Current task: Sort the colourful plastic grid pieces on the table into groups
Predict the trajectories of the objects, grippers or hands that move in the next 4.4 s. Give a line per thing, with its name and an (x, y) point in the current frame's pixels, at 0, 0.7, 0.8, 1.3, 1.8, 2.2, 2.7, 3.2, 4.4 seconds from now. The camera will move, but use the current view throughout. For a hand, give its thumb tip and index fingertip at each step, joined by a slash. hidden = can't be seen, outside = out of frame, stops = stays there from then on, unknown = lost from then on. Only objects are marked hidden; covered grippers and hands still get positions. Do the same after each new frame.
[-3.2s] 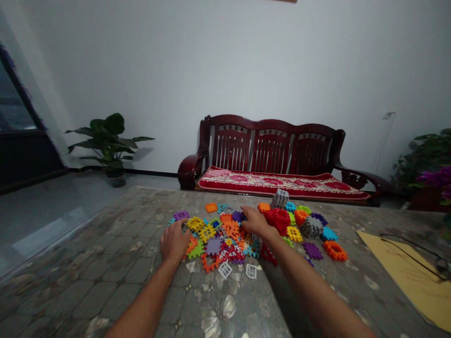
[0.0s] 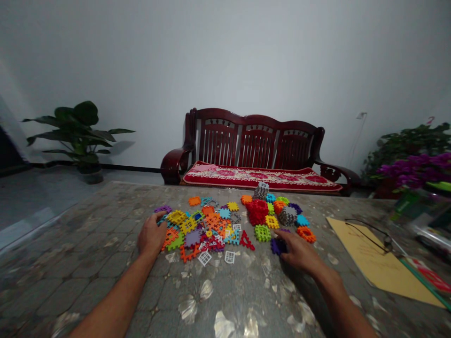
dark purple square piece: (276, 250) (276, 250) (276, 250) (278, 241) (277, 238) stops
dark purple square piece: (279, 244) (278, 244) (278, 244) (277, 238) (277, 234) stops
left hand: (163, 221)/(165, 213) (164, 221)/(164, 213) (164, 221)/(164, 213) (163, 220)/(165, 213) (164, 220)/(165, 215) (164, 220)/(165, 214) (164, 222)/(169, 217) (201, 249)/(203, 229) (196, 238)/(196, 229)
right hand: (287, 256)/(274, 231) (302, 248)/(286, 236) (302, 248)/(289, 239) (286, 247)/(279, 240) (292, 243)/(286, 234) (294, 242)/(290, 241) (295, 242)/(286, 235) (273, 247)/(267, 243) (214, 250)/(213, 233)

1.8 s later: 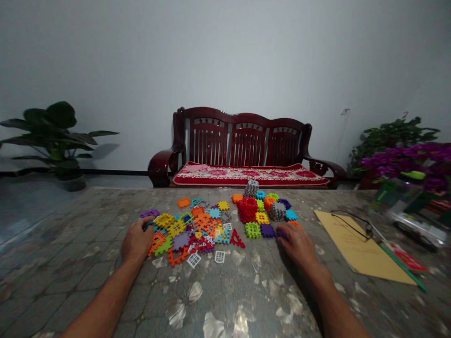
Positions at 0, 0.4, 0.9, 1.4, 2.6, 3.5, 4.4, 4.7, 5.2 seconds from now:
bright purple square piece: (281, 234) (279, 230) (277, 229) (277, 229) (277, 229) (277, 229) (279, 233) (283, 242) (240, 240)
lavender gear piece: (180, 241) (180, 241) (180, 241) (181, 241) hidden hidden (143, 230) stops
left hand: (151, 225)/(153, 219) (151, 225)/(153, 219) (151, 227)/(157, 221) (191, 251)/(193, 231) (185, 240)/(185, 232) (161, 226)/(167, 219) (137, 225)/(146, 218) (133, 226)/(141, 220) (142, 225)/(149, 219)
right hand: (281, 238)/(276, 230) (284, 237)/(280, 236) (284, 236)/(276, 231) (263, 243)/(257, 240) (204, 251)/(203, 235) (248, 219)/(243, 211) (290, 243)/(275, 233) (291, 250)/(285, 241) (248, 241)/(249, 241)

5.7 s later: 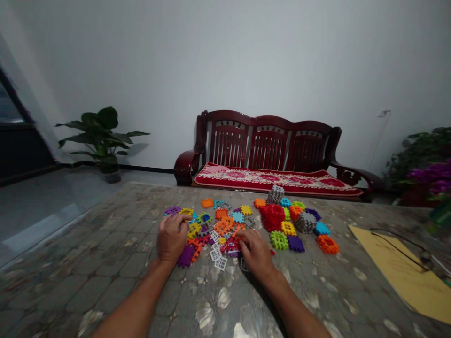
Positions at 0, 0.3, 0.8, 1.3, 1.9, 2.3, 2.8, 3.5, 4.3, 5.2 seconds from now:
orange square grid piece: hidden hidden hidden (228, 227) (228, 227) (228, 227) (228, 227) (226, 219) (233, 230) (236, 231)
left hand: (182, 222)/(190, 220) (192, 224)/(199, 221) (187, 222)/(193, 219) (208, 222)/(211, 222) (215, 229)/(216, 228) (217, 229)/(215, 227) (220, 228)/(217, 226) (220, 216)/(216, 217) (236, 232)/(231, 231) (234, 229)/(231, 232)
right hand: (241, 242)/(235, 236) (237, 245)/(228, 242) (241, 246)/(228, 240) (242, 246)/(231, 243) (241, 245)/(230, 243) (241, 245)/(230, 244) (239, 245)/(230, 244) (239, 239)/(232, 233) (238, 238)/(238, 221) (239, 238)/(240, 220)

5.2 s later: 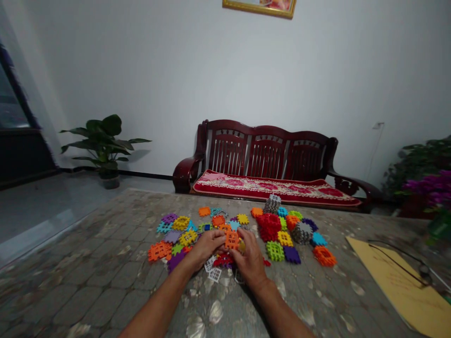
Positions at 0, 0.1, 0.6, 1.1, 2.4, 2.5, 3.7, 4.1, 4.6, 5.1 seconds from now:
orange square grid piece: (232, 240) (231, 240) (231, 240) (231, 240) (293, 203) (297, 205) (292, 218) stops
left hand: (230, 238)/(227, 241) (230, 239)/(227, 242) (230, 239)/(227, 240) (229, 238)/(227, 241) (195, 215)/(195, 213) (191, 216)/(193, 213) (186, 221)/(189, 218) (187, 221)/(189, 217) (185, 221)/(189, 218) (207, 235)/(213, 232)
right hand: (235, 248)/(236, 230) (235, 248)/(236, 229) (236, 248)/(235, 230) (236, 247)/(236, 232) (291, 208)/(296, 200) (295, 210)/(300, 203) (293, 219)/(292, 216) (295, 211)/(296, 211) (254, 230)/(248, 227) (230, 234)/(227, 222)

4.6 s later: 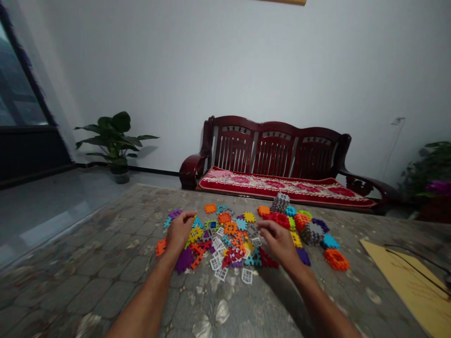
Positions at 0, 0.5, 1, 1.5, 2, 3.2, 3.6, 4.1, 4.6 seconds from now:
solid orange square piece: (210, 208) (210, 208) (210, 208) (210, 208) (210, 208) (210, 208) (214, 209) (211, 208) (220, 208)
left hand: (192, 218)/(196, 215) (213, 232)/(219, 229) (215, 234)/(222, 232) (216, 232)/(222, 227) (220, 227)/(224, 227) (198, 215)/(201, 209) (211, 217)/(216, 208) (213, 210)/(211, 214) (218, 208)/(217, 212)
right hand: (262, 230)/(256, 226) (237, 232)/(233, 220) (233, 234)/(232, 220) (237, 229)/(231, 223) (234, 228)/(228, 222) (243, 230)/(238, 221) (242, 229)/(237, 221) (240, 229)/(235, 225) (240, 231)/(234, 227)

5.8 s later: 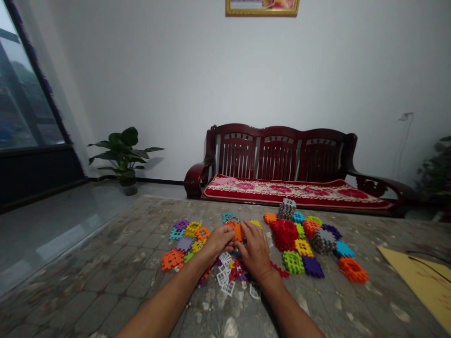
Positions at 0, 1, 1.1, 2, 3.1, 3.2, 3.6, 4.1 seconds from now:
solid orange square piece: (237, 231) (263, 208) (265, 213) (267, 216) stops
left hand: (239, 232)/(233, 236) (168, 228)/(168, 222) (170, 229)/(171, 224) (172, 233)/(176, 227) (174, 225)/(181, 222) (178, 224)/(182, 222) (179, 228)/(181, 224) (200, 237)/(202, 228)
right hand: (240, 240)/(240, 223) (267, 212)/(262, 203) (270, 214)/(264, 206) (273, 215)/(268, 213) (244, 248)/(239, 241) (242, 252)/(237, 244) (242, 257)/(236, 252) (242, 256)/(237, 254)

